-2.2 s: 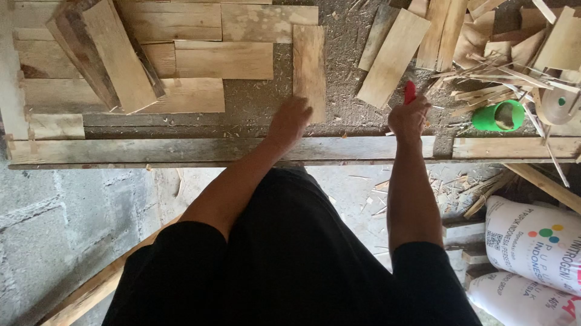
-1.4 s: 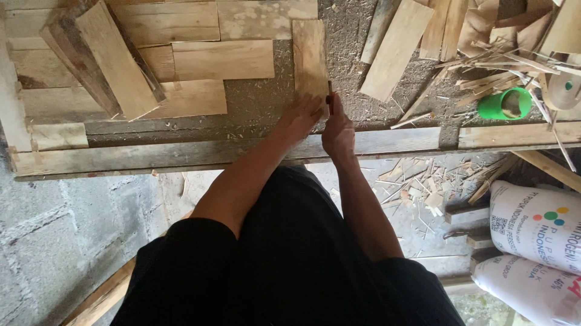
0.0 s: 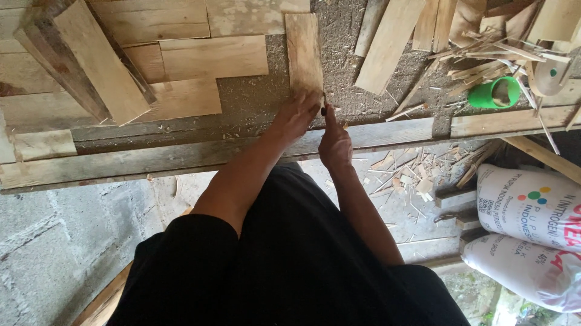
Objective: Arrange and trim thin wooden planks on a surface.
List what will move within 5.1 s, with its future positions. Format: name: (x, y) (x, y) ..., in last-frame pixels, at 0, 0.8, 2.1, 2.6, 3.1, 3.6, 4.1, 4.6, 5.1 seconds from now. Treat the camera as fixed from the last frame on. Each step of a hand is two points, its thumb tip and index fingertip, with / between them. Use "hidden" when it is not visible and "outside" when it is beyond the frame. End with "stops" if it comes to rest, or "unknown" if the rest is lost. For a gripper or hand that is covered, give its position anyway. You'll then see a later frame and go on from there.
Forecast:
red utility knife: (324, 111) (324, 115) (319, 125) (322, 128) (410, 74) (422, 82) stops
tan plank with brown streak: (304, 62) (301, 57) (295, 63) (292, 62) (298, 58) (308, 50) (336, 35) (303, 77) (305, 77)
left hand: (318, 105)/(319, 90) (300, 109)/(317, 95) (296, 121)/(312, 102) (299, 114)/(313, 98) (302, 111)/(311, 98) (300, 104)/(297, 90) (299, 95)/(283, 85) (257, 97)/(257, 87) (229, 94)/(229, 82)
right hand: (330, 132)/(331, 101) (329, 138)/(331, 108) (327, 147)/(327, 117) (331, 151)/(329, 123) (396, 105)/(418, 68) (330, 79)/(344, 63) (328, 70)/(329, 77) (331, 82)/(341, 74) (333, 81)/(333, 83)

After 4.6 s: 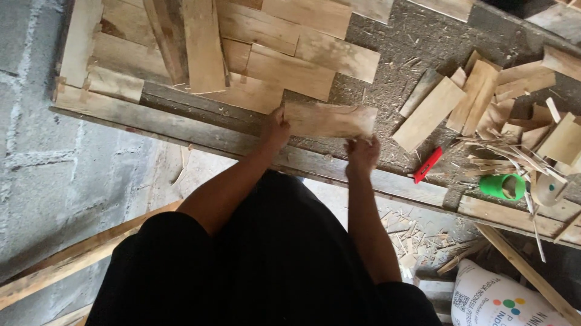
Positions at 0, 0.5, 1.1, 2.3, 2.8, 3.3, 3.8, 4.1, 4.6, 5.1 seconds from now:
tan plank with brown streak: (330, 120) (328, 120) (324, 113) (322, 114) (344, 121) stops
pale wooden plank: (203, 42) (203, 42) (203, 42) (203, 42) (203, 42) (189, 30) (319, 43) (407, 65) (464, 32) (442, 12)
left hand: (286, 122)/(288, 113) (270, 112)/(274, 101) (276, 119)/(279, 111) (274, 124)/(278, 110) (241, 85)/(202, 65) (226, 88)/(179, 64) (274, 102)/(269, 57) (326, 105)/(349, 62) (376, 67)/(404, 30) (356, 42)/(370, 25)
right hand: (360, 136)/(370, 133) (362, 136)/(360, 137) (358, 125)/(357, 125) (355, 128)/(361, 127) (365, 139)/(374, 136) (366, 144)/(376, 140) (379, 119)/(383, 111) (419, 92)/(418, 83) (452, 75)/(463, 66) (456, 48)/(467, 41)

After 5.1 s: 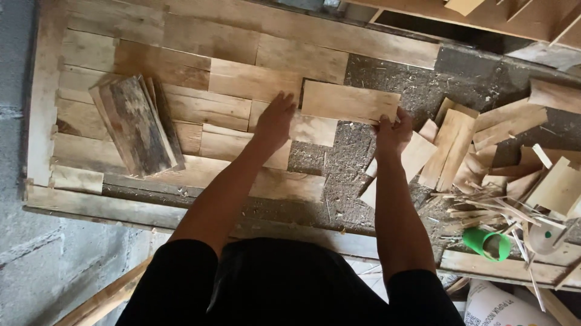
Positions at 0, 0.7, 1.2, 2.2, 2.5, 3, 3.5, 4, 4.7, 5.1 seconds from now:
pale wooden plank: (350, 102) (370, 90) (395, 82) (377, 81) (377, 83) (373, 86) (375, 85) (376, 86) (386, 83) (386, 83)
left hand: (284, 119)/(294, 103) (287, 121)/(296, 101) (329, 108)/(335, 87) (317, 106)/(330, 85) (320, 107)/(333, 85) (319, 94)/(333, 75) (319, 94)/(335, 74) (317, 95)/(338, 75) (323, 99)/(331, 72) (283, 180)/(285, 167)
right hand: (384, 116)/(395, 108) (403, 109)/(413, 102) (431, 93)/(443, 83) (416, 90)/(426, 82) (406, 93)/(428, 84) (397, 95)/(420, 85) (401, 93)/(427, 86) (401, 95)/(427, 87) (426, 99)/(454, 95) (363, 157)/(377, 134)

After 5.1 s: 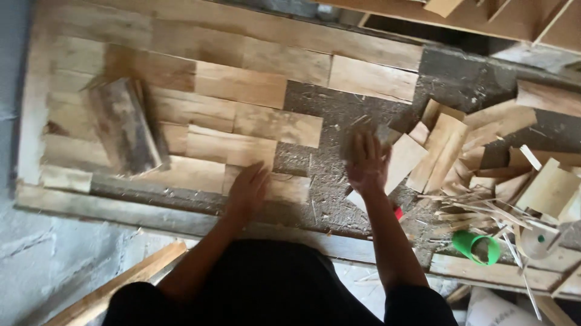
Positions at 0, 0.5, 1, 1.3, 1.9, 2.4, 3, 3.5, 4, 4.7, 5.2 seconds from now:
dark stained wooden plank: (126, 126) (126, 126) (93, 146) (93, 141) (141, 222) (265, 228) (320, 185) (318, 180) (313, 192) (297, 174) (305, 157)
left hand: (264, 183)/(266, 170) (196, 214)/(189, 203) (150, 157)/(109, 155) (144, 158)/(107, 151) (149, 210)/(145, 213) (245, 230)/(250, 229) (255, 198)/(263, 188) (257, 201)/(266, 188) (269, 183)/(275, 179) (257, 173)/(250, 143) (270, 160)/(262, 129)
right hand: (345, 160)/(358, 137) (378, 161)/(392, 140) (321, 207)/(334, 191) (308, 221)/(319, 210) (279, 229)/(289, 210) (317, 220)/(322, 208) (351, 194)/(361, 188) (348, 189)/(356, 184) (357, 190)/(356, 183) (345, 179)/(355, 170) (345, 159)/(349, 150)

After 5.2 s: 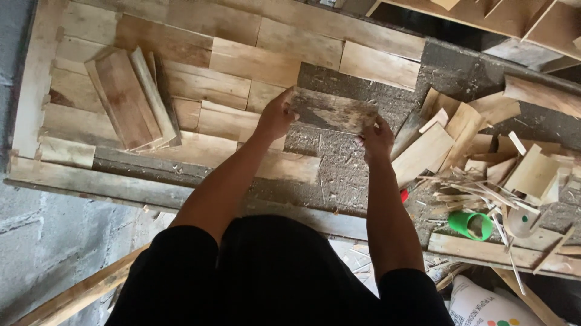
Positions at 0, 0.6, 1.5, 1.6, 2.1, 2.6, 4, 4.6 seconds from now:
dark stained wooden plank: (334, 112) (340, 88) (337, 83) (337, 83) (336, 88) (341, 82) stops
left hand: (298, 116)/(292, 85) (283, 99)/(292, 84) (281, 99)/(293, 85) (283, 99)/(293, 85) (283, 101)/(292, 87) (250, 115)/(255, 102) (241, 178)/(249, 163) (243, 179)/(247, 163)
right hand: (368, 119)/(370, 113) (373, 99)/(380, 92) (369, 95)/(376, 87) (368, 95)/(377, 87) (368, 100)/(374, 91) (353, 140)/(362, 126) (311, 180)/(316, 151) (311, 184)/(315, 153)

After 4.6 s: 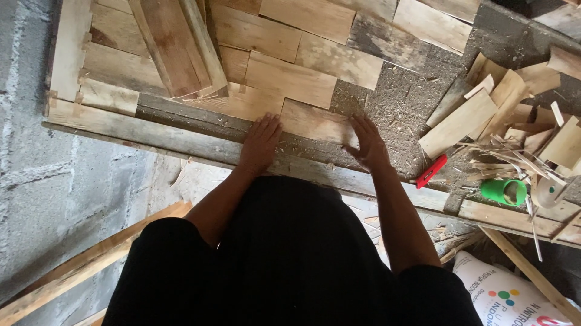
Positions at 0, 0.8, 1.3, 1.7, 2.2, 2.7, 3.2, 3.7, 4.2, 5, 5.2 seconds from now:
left hand: (273, 140)/(279, 123) (274, 107)/(270, 86) (269, 89)/(265, 67) (269, 87)/(264, 66) (276, 89)/(270, 67) (302, 88)/(300, 62) (300, 85)/(298, 59) (300, 82)/(300, 61) (341, 69)/(342, 47) (351, 46)/(356, 18) (349, 47)/(354, 18)
right hand: (343, 152)/(351, 118) (345, 116)/(352, 93) (331, 105)/(334, 89) (332, 104)/(333, 88) (360, 100)/(370, 84) (366, 99)/(378, 82) (363, 98)/(375, 81) (374, 99)/(382, 80) (403, 83)/(421, 63) (402, 83)/(415, 63) (401, 83)/(415, 64)

